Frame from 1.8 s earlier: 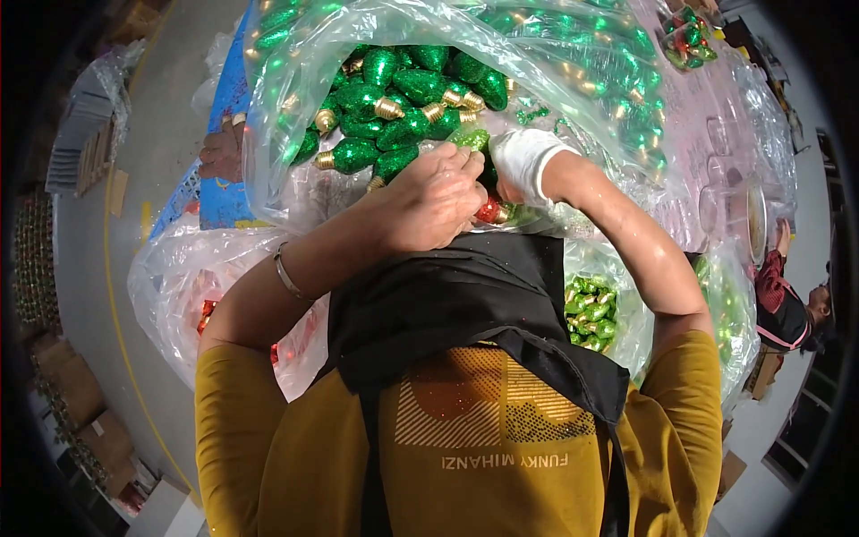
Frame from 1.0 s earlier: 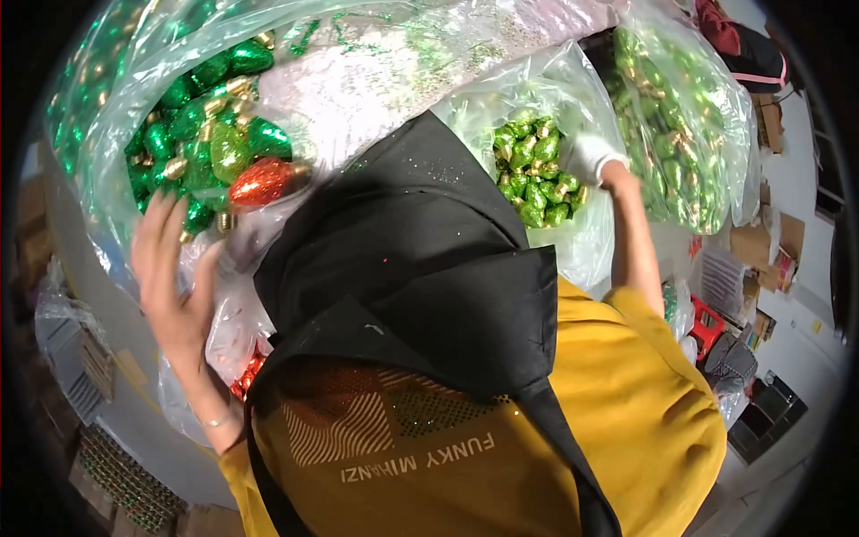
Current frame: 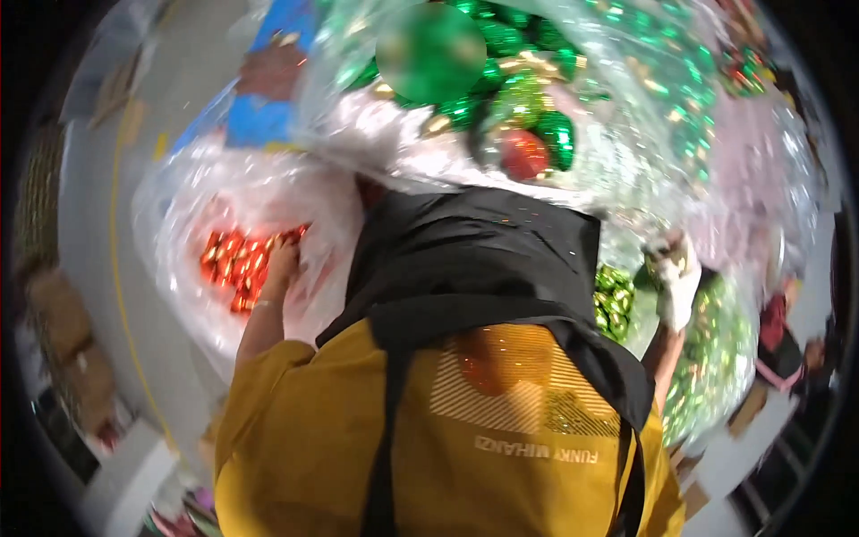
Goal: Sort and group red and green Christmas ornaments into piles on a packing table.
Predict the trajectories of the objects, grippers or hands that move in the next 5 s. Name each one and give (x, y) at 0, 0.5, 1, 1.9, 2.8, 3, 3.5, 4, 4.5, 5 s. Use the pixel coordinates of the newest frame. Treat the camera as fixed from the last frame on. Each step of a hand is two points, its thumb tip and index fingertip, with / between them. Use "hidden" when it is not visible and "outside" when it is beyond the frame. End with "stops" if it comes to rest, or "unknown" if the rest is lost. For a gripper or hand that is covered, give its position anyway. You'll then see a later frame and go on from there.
clear plastic cup: (526, 148) (530, 149) (544, 149) (546, 149) (534, 154) (531, 149) (531, 146) (519, 148) (525, 147) (517, 147)
red glitter bulb ornament: hidden hidden (577, 118) (573, 105) (553, 102) (549, 102) (549, 96) (562, 87) (567, 92) (566, 94)
lime green glitter bulb ornament: (654, 268) (583, 204) (570, 192) (592, 197) (588, 139) (599, 104) (599, 114) (604, 99) stops
left hand: (300, 254)/(299, 238) (233, 221)/(227, 196) (557, 113)/(573, 90) (559, 106)/(595, 83) (545, 105)/(562, 80) (540, 107)/(559, 78) (536, 101)/(560, 72) (558, 106)/(573, 78) (558, 97)/(575, 81) (562, 96)/(572, 80)
right hand: (663, 259)/(664, 231) (591, 209)/(589, 191) (582, 203)/(581, 182) (592, 212)/(586, 194) (570, 121)/(576, 108) (631, 71)/(643, 60) (622, 119)/(620, 106) (546, 165)/(534, 161) (578, 159)/(566, 155) (551, 154)/(554, 149)

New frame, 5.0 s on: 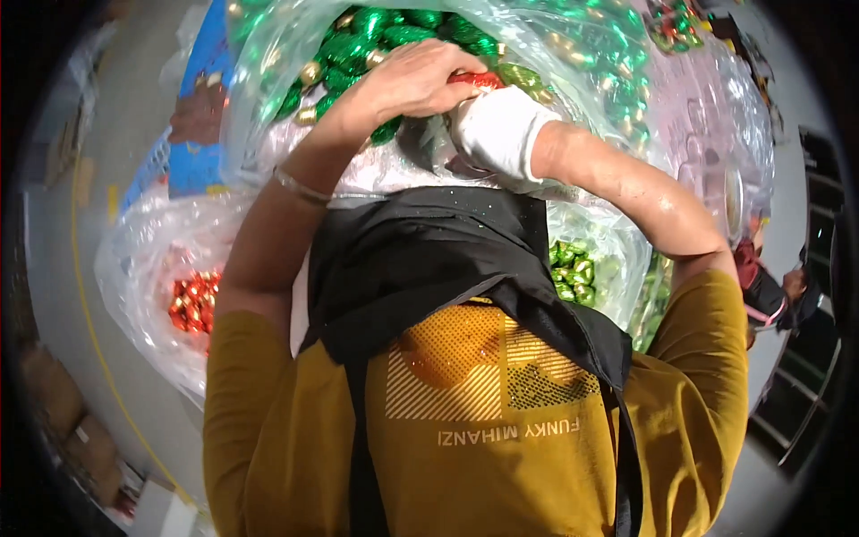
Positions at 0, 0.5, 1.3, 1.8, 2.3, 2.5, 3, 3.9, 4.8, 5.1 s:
clear plastic cup: (440, 145) (456, 151) (498, 140) (473, 132) (463, 133) (471, 131) (482, 128) (481, 131) (461, 141) (457, 140)
red glitter bulb ornament: (452, 150) (450, 147) (481, 143) stops
red glitter bulb ornament: (476, 83) (496, 96) (498, 92) (477, 82) (474, 80) (470, 84) (477, 81) (461, 85) (454, 86) (451, 86)
lime green glitter bulb ornament: (523, 81) (523, 81) (500, 67) (529, 78) (515, 96) (580, 91) (535, 92) (516, 97) hidden hidden
dark green glitter bulb ornament: hidden hidden hidden hidden hidden hidden hidden hidden (470, 88) (494, 95)
left hand: (472, 87)/(481, 68) (480, 91)/(480, 68) (495, 100)/(509, 69) (470, 84)/(481, 59) (468, 86)/(475, 61) (460, 89)/(464, 64) (459, 86)/(464, 55) (451, 94)/(455, 55) (424, 81)/(440, 64) (430, 85)/(453, 64)
right hand: (471, 147)/(474, 141) (459, 142)/(460, 135) (504, 79)/(507, 68) (552, 78)/(534, 54) (527, 78)/(518, 61) (591, 71)/(572, 52) (524, 71)/(534, 58) (468, 50)/(467, 39) (484, 126)/(474, 51) (507, 123)/(500, 59)

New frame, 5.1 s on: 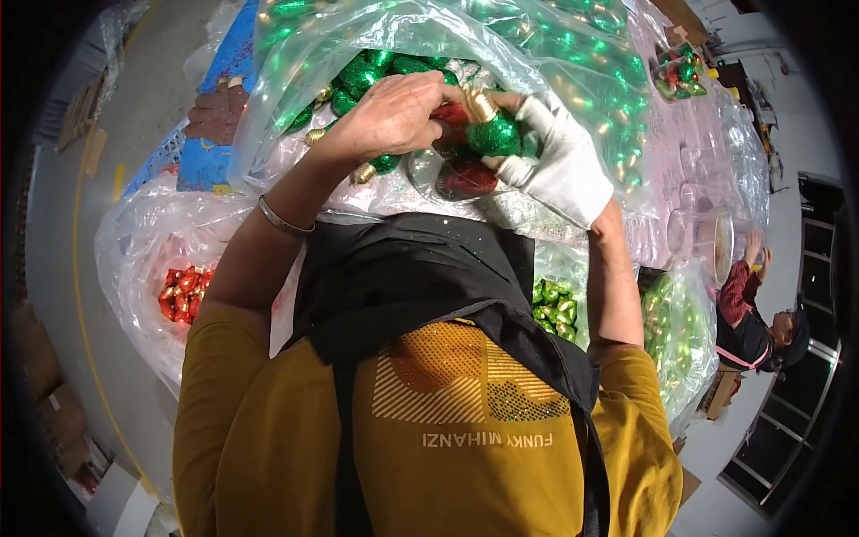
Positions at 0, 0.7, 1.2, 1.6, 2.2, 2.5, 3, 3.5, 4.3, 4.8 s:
clear plastic cup: (450, 172) (481, 168) (709, 207) (671, 106) (666, 74) stops
red glitter bulb ornament: (466, 177) (594, 189) (657, 202) (657, 108) (648, 76) hidden hidden hidden hidden hidden
red glitter bulb ornament: (451, 121) (625, 131) (715, 157) hidden hidden hidden hidden hidden hidden hidden
lime green glitter bulb ornament: hidden (489, 136) (703, 198) (690, 115) (674, 83) hidden hidden hidden hidden hidden
dark green glitter bulb ornament: (493, 133) (437, 154) (668, 178) (671, 99) (660, 67) hidden hidden hidden hidden hidden
clear plastic cup: hidden hidden hidden hidden (689, 159) (719, 176) (472, 175) (478, 152) stops
left hand: (432, 118)/(455, 100) (479, 126)/(505, 107) (351, 77)/(362, 48) (320, 116)/(330, 109) (386, 127)/(391, 122) (403, 111)/(420, 77) outside (173, 268)/(174, 269) (222, 281)/(208, 276) (384, 136)/(395, 118)
right hand: (496, 160)/(496, 100) (499, 191)/(496, 184) (712, 243)/(718, 235) (684, 113)/(685, 112) (697, 153)/(702, 157) (733, 146)/(730, 147) (500, 191)/(510, 185) (529, 175)/(524, 158) (513, 186)/(517, 159) (509, 195)/(512, 187)

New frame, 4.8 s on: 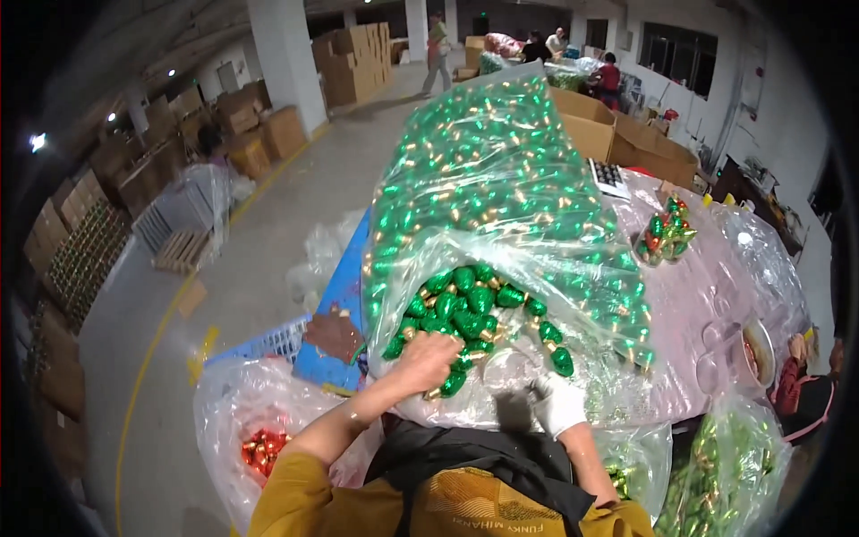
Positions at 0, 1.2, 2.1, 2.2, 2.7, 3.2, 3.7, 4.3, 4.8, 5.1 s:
red glitter bulb ornament: hidden (450, 335) (514, 358) (510, 360) (507, 366) (497, 375) (494, 368) (494, 363) stops
lime green glitter bulb ornament: hidden hidden (542, 352) (540, 350) (505, 376) stops
dark green glitter bulb ornament: hidden hidden hidden hidden (541, 343) (554, 328) hidden hidden (514, 392) (515, 393)
left hand: (446, 362)/(454, 350) (462, 344)/(462, 335) (530, 319)/(525, 303) (522, 327)/(518, 311) (507, 373)/(508, 356) (486, 381)/(492, 364) stops
right hand: (533, 392)/(534, 387) (597, 495)/(602, 497) (536, 365)/(559, 336) (530, 369)/(552, 338) (562, 368)/(572, 352) (547, 320)/(548, 302) (508, 371)/(515, 360) (503, 389)/(498, 384) (491, 378)/(491, 370) (492, 384)/(488, 378)

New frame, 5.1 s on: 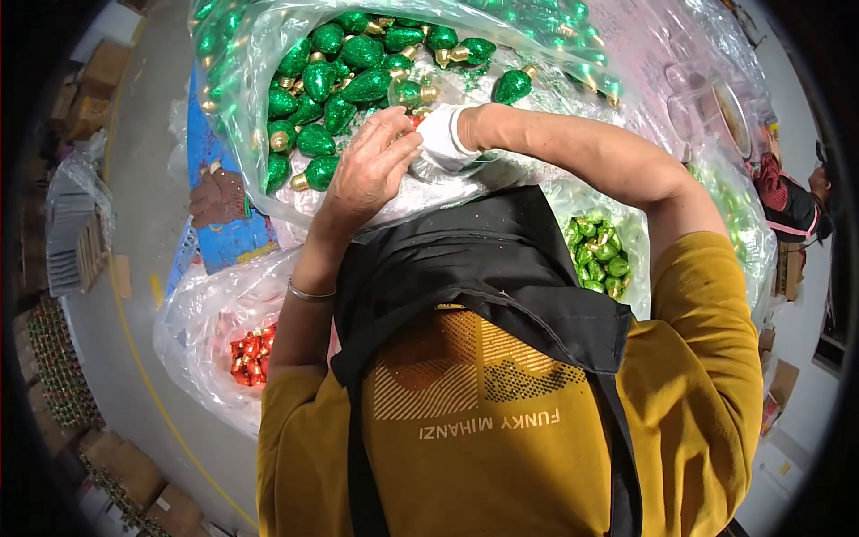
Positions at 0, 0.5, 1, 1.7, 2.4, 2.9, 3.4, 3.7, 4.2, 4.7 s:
clear plastic cup: (432, 148) (449, 147) (426, 157) (426, 157) (426, 157) (426, 157) (436, 180) (451, 186) (444, 168) (449, 158)
red glitter bulb ornament: (416, 121) (432, 128) (403, 154) stops
dark green glitter bulb ornament: (462, 160) (466, 161) (453, 180) stops
red glitter bulb ornament: hidden hidden hidden hidden hidden (217, 291) (467, 144) (477, 156) (450, 155) (461, 139)
dark green glitter bulb ornament: (511, 86) (511, 86) (511, 86) (511, 86) (499, 81) (437, 222) (526, 231) (537, 219) (524, 191) (482, 141)
left hand: (413, 154)/(418, 138) (405, 154)/(424, 140) (385, 180)/(397, 164) (283, 348)/(277, 352) (323, 334)/(314, 324) (233, 302)/(212, 284) (453, 164)/(461, 128) (467, 165)/(474, 139) (437, 157)/(447, 137) (455, 148)/(466, 123)
right hand: (427, 157)/(419, 152) (467, 138)/(466, 137) (576, 249)/(589, 240) (566, 260)/(563, 267) (518, 89)/(506, 71) (492, 234)/(471, 174) (544, 222)/(501, 185) (548, 222)/(500, 186) (548, 192)/(503, 141) (499, 138)/(485, 113)

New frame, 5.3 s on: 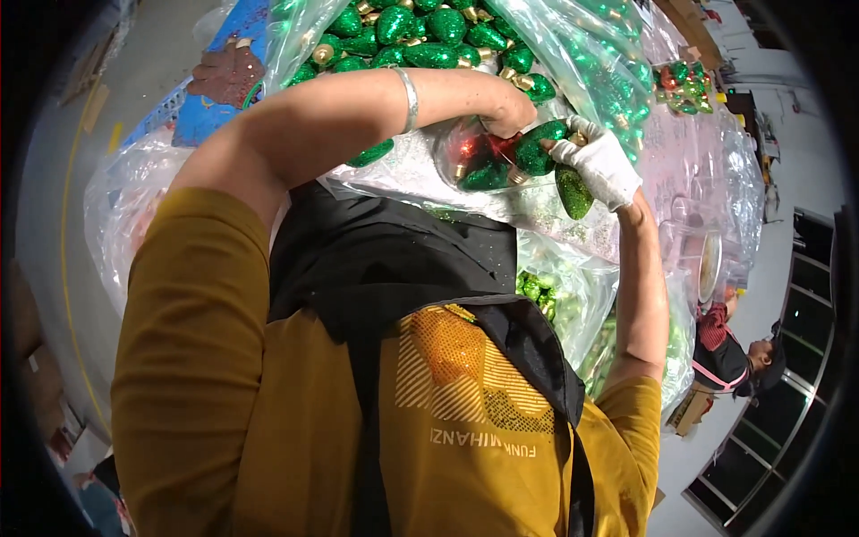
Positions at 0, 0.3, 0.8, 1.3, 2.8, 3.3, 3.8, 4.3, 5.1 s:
clear plastic cup: (476, 158) (481, 160) (499, 147) (479, 154) (465, 172) (457, 174) (463, 184) stops
red glitter bulb ornament: (501, 145) (504, 151) (524, 118) (511, 157) (511, 157) (486, 131) (497, 183) (497, 183) hidden
dark green glitter bulb ornament: (540, 148) (536, 162) (517, 142) (469, 142) (431, 142) (440, 132) (448, 168) (439, 153) (458, 153)
lime green glitter bulb ornament: (573, 189) (575, 201) hidden hidden (550, 136) (553, 149) (555, 165) (537, 164) (480, 175)
left hand: (490, 127)/(497, 129) (507, 138)/(505, 135) (484, 124)/(489, 116) (460, 151)/(475, 143) (443, 169)/(472, 145) (440, 158)/(446, 153) (430, 168)/(432, 170) (429, 162)/(426, 159) (426, 158)/(415, 150)
right hand: (546, 146)/(545, 135) (550, 164)/(551, 150) (532, 149)/(550, 140) (486, 124)/(501, 124) (548, 136)/(563, 140) (495, 160)/(499, 153) (489, 154)/(483, 141) (537, 169)/(551, 166) (469, 180)/(468, 141)

